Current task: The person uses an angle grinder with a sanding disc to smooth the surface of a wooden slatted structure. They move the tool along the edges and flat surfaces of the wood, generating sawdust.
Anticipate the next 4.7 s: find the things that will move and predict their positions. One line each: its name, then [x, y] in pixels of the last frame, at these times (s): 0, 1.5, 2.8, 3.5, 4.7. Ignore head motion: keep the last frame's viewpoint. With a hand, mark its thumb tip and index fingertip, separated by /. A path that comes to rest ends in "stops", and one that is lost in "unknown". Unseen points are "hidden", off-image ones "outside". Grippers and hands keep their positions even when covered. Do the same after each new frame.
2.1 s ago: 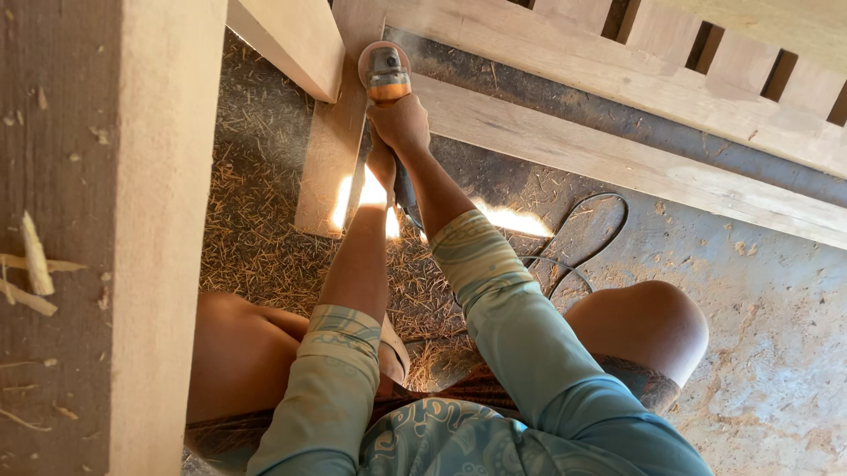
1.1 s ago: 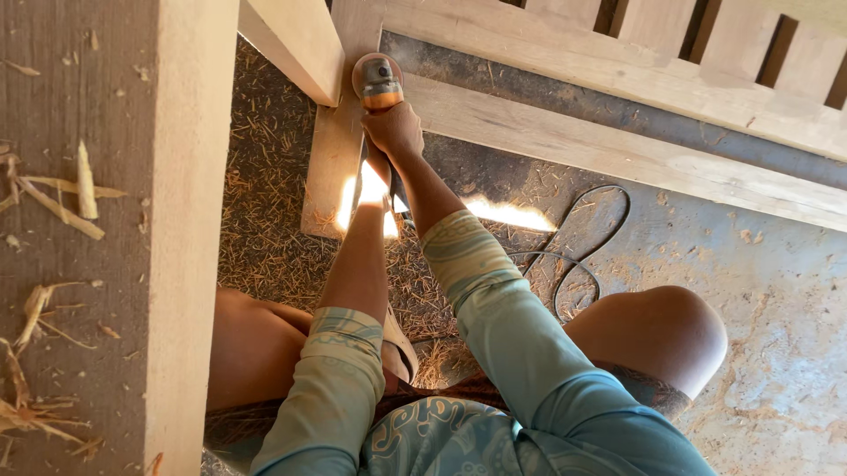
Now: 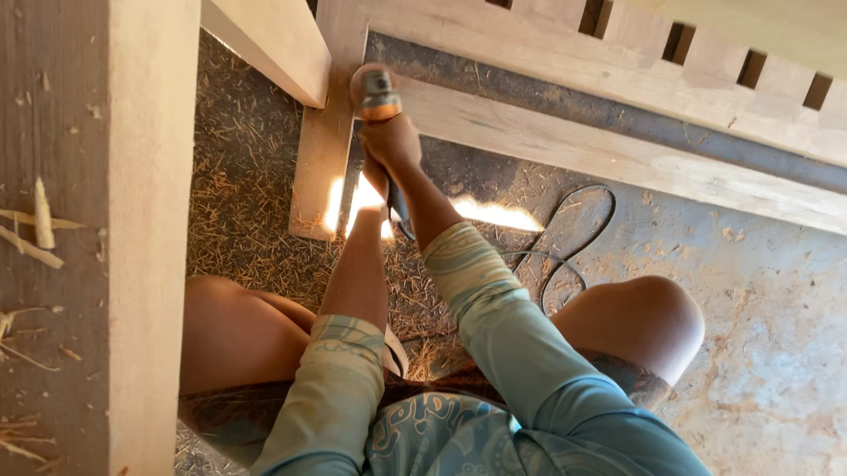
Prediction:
orange and black angle grinder with sanding disc: [383, 122] [514, 151] [416, 121] [565, 163] [402, 101]
left hand: [373, 144]/[393, 152] [485, 179]/[494, 198] [407, 143]/[427, 157] [542, 182]/[546, 205] [389, 126]/[413, 141]
right hand: [361, 132]/[383, 126] [491, 147]/[500, 147] [404, 133]/[420, 125] [556, 163]/[562, 165] [390, 113]/[407, 111]

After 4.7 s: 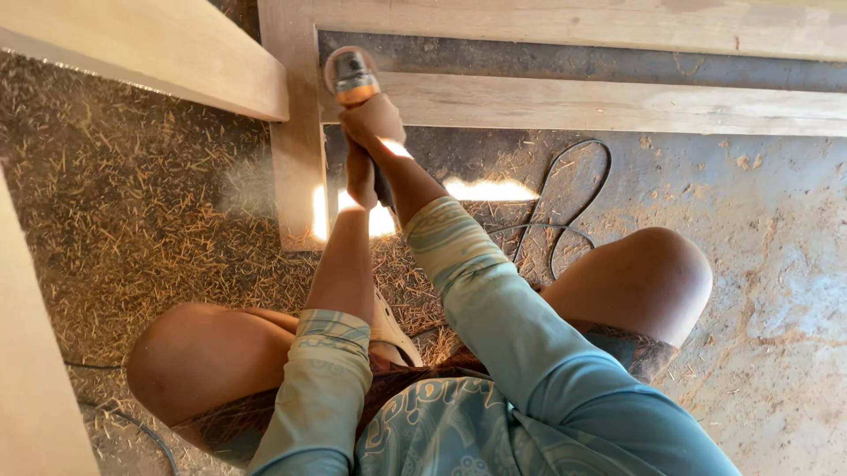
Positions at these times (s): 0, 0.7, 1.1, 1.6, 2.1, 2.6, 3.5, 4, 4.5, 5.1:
orange and black angle grinder with sanding disc: [360, 104] [465, 114] [565, 122] [535, 133] [377, 120] [343, 152] [350, 147] [324, 165] [328, 214] [321, 219]
left hand: [353, 133]/[383, 142] [455, 147]/[471, 164] [547, 135]/[557, 152] [513, 153]/[526, 164] [366, 144]/[395, 144] [345, 181]/[365, 161] [361, 175]/[395, 164] [347, 178]/[371, 162] [347, 228]/[357, 194] [337, 234]/[351, 199]
right hand: [347, 121]/[365, 114] [460, 122]/[472, 120] [561, 129]/[564, 130] [520, 140]/[525, 140] [367, 141]/[380, 129] [337, 176]/[347, 159] [348, 167]/[353, 150] [330, 181]/[325, 161] [336, 231]/[331, 219] [325, 239]/[320, 227]

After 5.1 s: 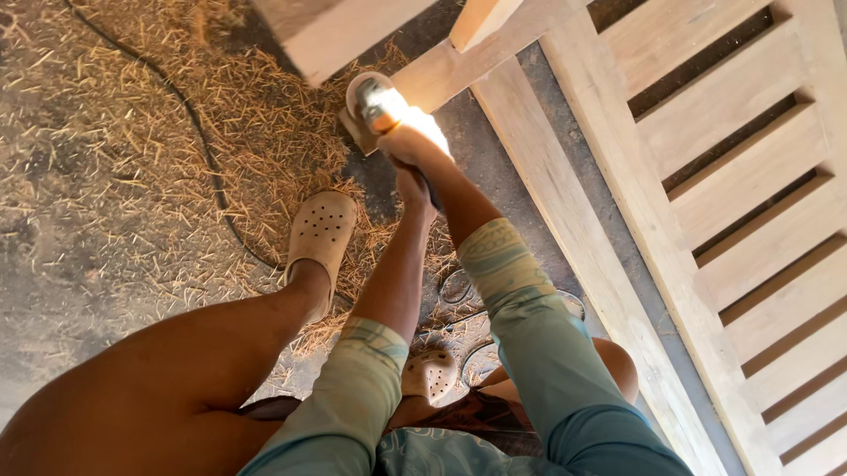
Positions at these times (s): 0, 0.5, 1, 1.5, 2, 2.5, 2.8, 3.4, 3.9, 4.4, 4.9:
orange and black angle grinder with sanding disc: [393, 130] [447, 89] [403, 163] [439, 129] [482, 113] [503, 110] [516, 99] [516, 99] [479, 114] [457, 124] [495, 119]
left hand: [389, 153]/[422, 147] [438, 115]/[465, 132] [398, 189]/[431, 180] [429, 152]/[463, 156] [462, 133]/[496, 156] [500, 122]/[505, 142] [501, 119]/[517, 148] [503, 125]/[524, 148] [473, 145]/[496, 156] [454, 158]/[475, 162] [484, 151]/[498, 158]
right hand: [381, 144]/[386, 133] [436, 105]/[439, 91] [394, 182]/[394, 168] [430, 141]/[451, 129] [460, 129]/[471, 124] [491, 118]/[500, 115] [500, 116]/[510, 110] [496, 114]/[508, 105] [457, 126]/[476, 115] [452, 133]/[456, 136] [484, 131]/[490, 124]

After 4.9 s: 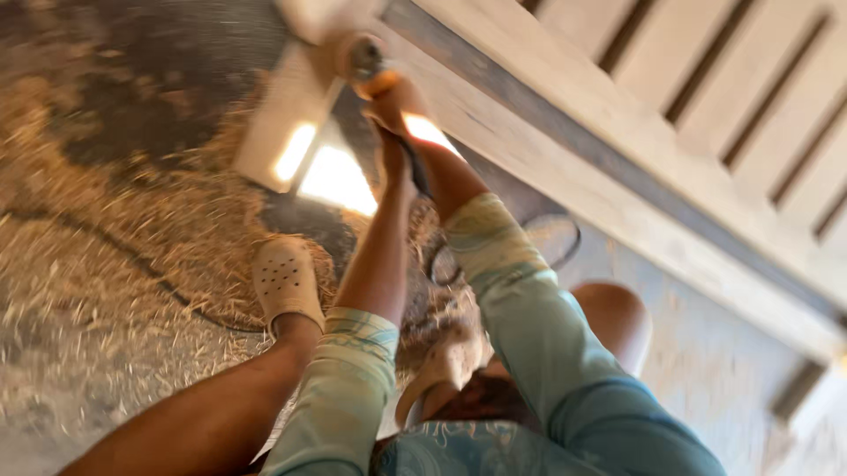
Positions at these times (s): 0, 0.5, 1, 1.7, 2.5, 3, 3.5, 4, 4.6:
orange and black angle grinder with sanding disc: [383, 93] [491, 161] [509, 153] [446, 95] [662, 257] [637, 221] [658, 263] [691, 294] [684, 278]
left hand: [391, 129]/[411, 128] [469, 203]/[477, 208] [471, 177]/[468, 174] [446, 139]/[449, 142] [633, 262]/[623, 263] [612, 240]/[603, 243] [632, 266]/[622, 270] [668, 288]/[654, 295] [638, 275]/[616, 291]
right hand: [375, 113]/[379, 101] [479, 164]/[485, 159] [499, 142]/[504, 144] [446, 101]/[458, 100] [662, 258]/[662, 258] [646, 231]/[645, 230] [665, 269]/[661, 268] [686, 291]/[683, 292] [674, 274]/[674, 274]

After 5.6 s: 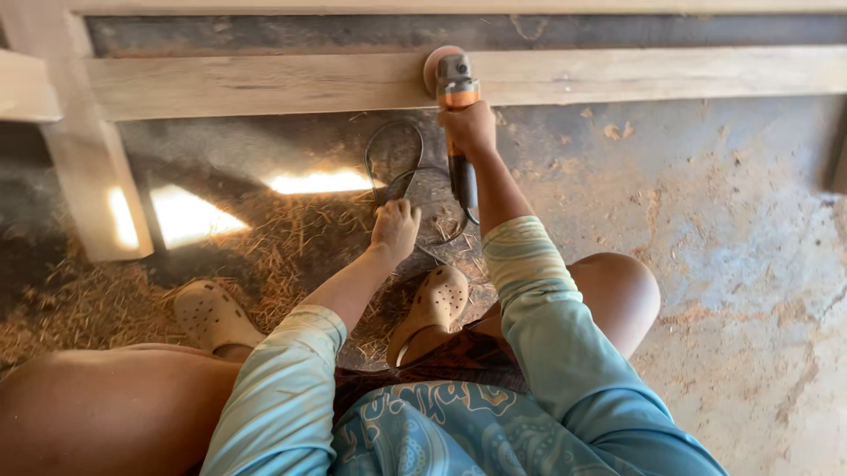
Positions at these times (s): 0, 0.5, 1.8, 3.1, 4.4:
orange and black angle grinder with sanding disc: [459, 111] [277, 131] outside hidden hidden
black grinder power cord: [401, 178] [301, 247] outside outside hidden
left hand: [406, 231]/[405, 213] [335, 274]/[333, 269] outside unknown
right hand: [441, 119]/[455, 119] [257, 145]/[273, 127] outside unknown

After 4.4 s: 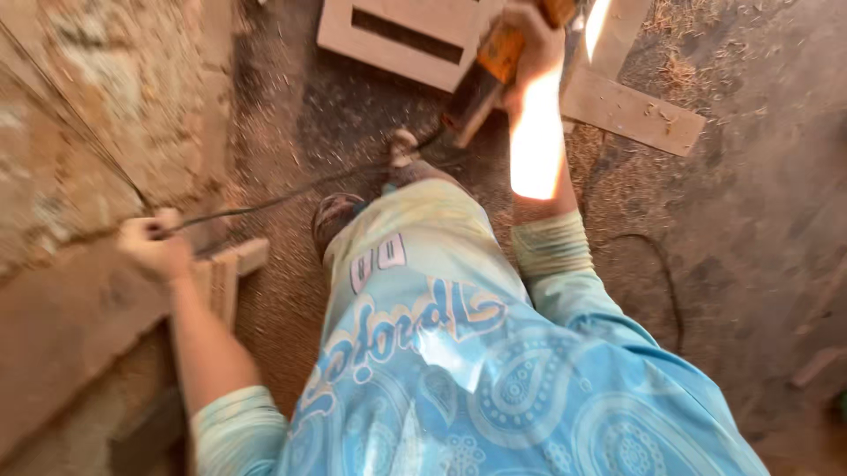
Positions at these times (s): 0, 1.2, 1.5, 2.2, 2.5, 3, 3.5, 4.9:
orange and black angle grinder with sanding disc: [510, 46] [440, 60] [423, 67] [416, 57] [407, 69] [374, 78] [364, 67] [471, 84]
black grinder power cord: [258, 205] [379, 174] stops
left hand: [158, 211]/[158, 224] [343, 237]/[350, 235] [351, 110]/[350, 115] [380, 115]/[391, 111] [375, 108]/[390, 105] [358, 130]/[365, 125] [367, 105]/[373, 103] [361, 49]/[345, 20]
right hand: [511, 15]/[511, 9] [428, 51]/[438, 48] [413, 59]/[420, 59] [405, 53]/[411, 52] [400, 65]/[405, 64] [361, 70]/[365, 69] [354, 67]/[365, 65] [457, 84]/[462, 87]

